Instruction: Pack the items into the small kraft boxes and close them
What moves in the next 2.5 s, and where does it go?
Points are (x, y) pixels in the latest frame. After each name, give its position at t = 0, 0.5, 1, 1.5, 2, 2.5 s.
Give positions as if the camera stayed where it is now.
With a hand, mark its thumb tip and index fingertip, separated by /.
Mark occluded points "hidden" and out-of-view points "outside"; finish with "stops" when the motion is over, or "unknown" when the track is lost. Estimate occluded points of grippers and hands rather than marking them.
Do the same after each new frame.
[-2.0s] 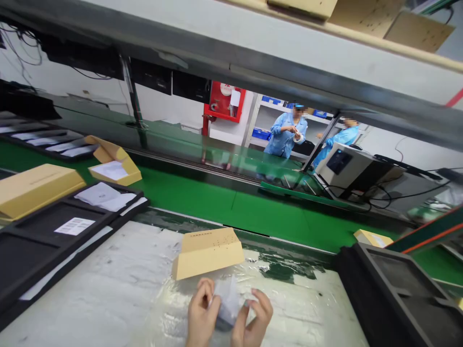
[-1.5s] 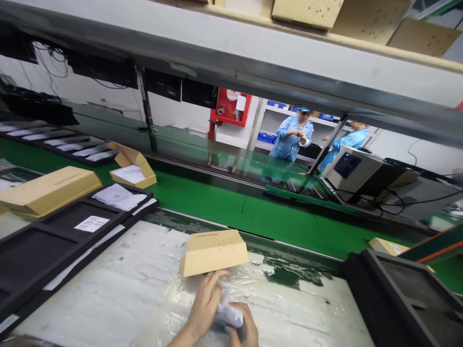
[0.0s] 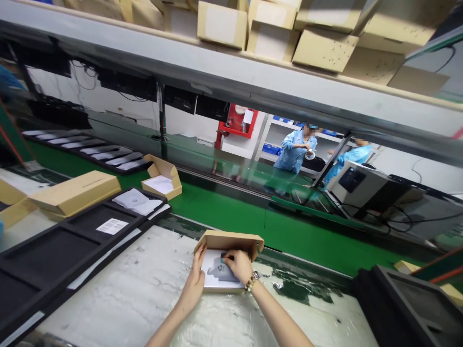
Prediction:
small kraft box: (227, 262) (226, 266) (224, 281) (233, 258) (234, 251) (237, 256)
left hand: (204, 267)/(202, 247) (202, 251)/(205, 230) (194, 302)/(205, 268) (208, 250)/(212, 241) (213, 238)/(219, 234) (212, 248)/(217, 238)
right hand: (225, 257)/(222, 259) (258, 260)/(261, 241) (257, 302)/(250, 274) (260, 256)/(256, 255) (264, 245)/(257, 242) (270, 257)/(263, 248)

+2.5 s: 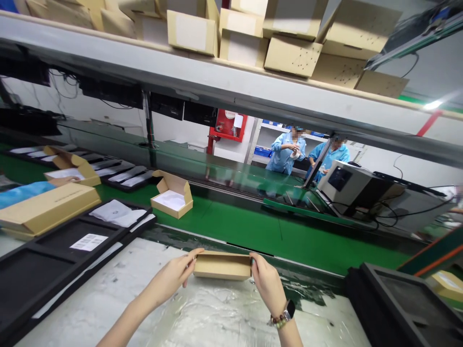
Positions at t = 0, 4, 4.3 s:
small kraft box: (223, 265) (260, 233) (260, 233)
item in white pouch: (116, 213) (132, 301) (177, 336)
left hand: (196, 259)/(202, 247) (145, 300)/(154, 291) (208, 338)/(215, 330)

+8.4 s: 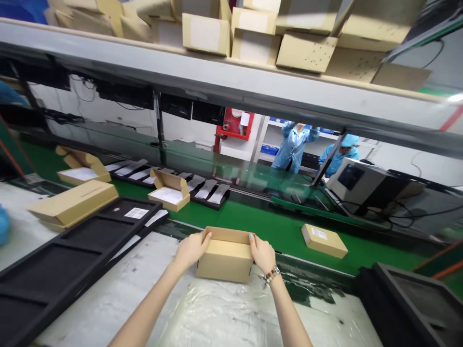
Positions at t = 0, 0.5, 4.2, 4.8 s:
small kraft box: (226, 254) (224, 269) (294, 225) (294, 225)
long black foam tray: (203, 191) (203, 191) (203, 191) (231, 198)
left hand: (209, 235)/(208, 241) (198, 263)/(207, 253) (245, 288)/(251, 291) (225, 212)/(222, 210)
right hand: (252, 238)/(250, 242) (256, 275)/(250, 265) unknown

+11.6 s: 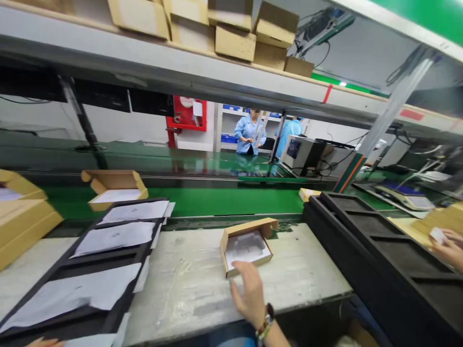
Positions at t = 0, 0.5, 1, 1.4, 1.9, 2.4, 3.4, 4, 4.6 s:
small kraft box: (247, 248) (241, 234) (239, 232) (239, 232) (239, 232) (241, 232) (242, 229) (242, 236) (238, 232)
item in white pouch: (87, 341) (185, 286) (240, 255) (238, 257) (239, 269) (235, 230) (237, 234) (235, 237) (240, 232)
right hand: (232, 285)/(229, 265) (245, 251)/(237, 244) (247, 262)/(243, 253) (246, 259)/(246, 266) (245, 279)/(240, 267) (248, 238)/(236, 232) (251, 239)/(239, 230) (240, 231)/(235, 231) (265, 221)/(268, 207)

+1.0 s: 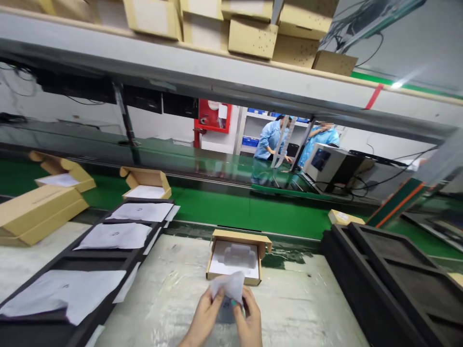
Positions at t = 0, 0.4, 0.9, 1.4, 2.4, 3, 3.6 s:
item in white pouch: (228, 292) (225, 294) (223, 311) (231, 253) (230, 261) (232, 259) (236, 257)
left hand: (227, 284)/(231, 284) (219, 285)/(215, 302) (211, 293)/(216, 302) (223, 271)/(217, 254) (229, 270)/(225, 250) (223, 275)/(216, 258) (218, 244)/(219, 226)
right hand: (235, 302)/(234, 287) (236, 297)/(234, 305) (229, 324)/(228, 302) (246, 265)/(233, 255) (248, 269)/(236, 255) (240, 251)/(234, 250) (269, 251)/(275, 233)

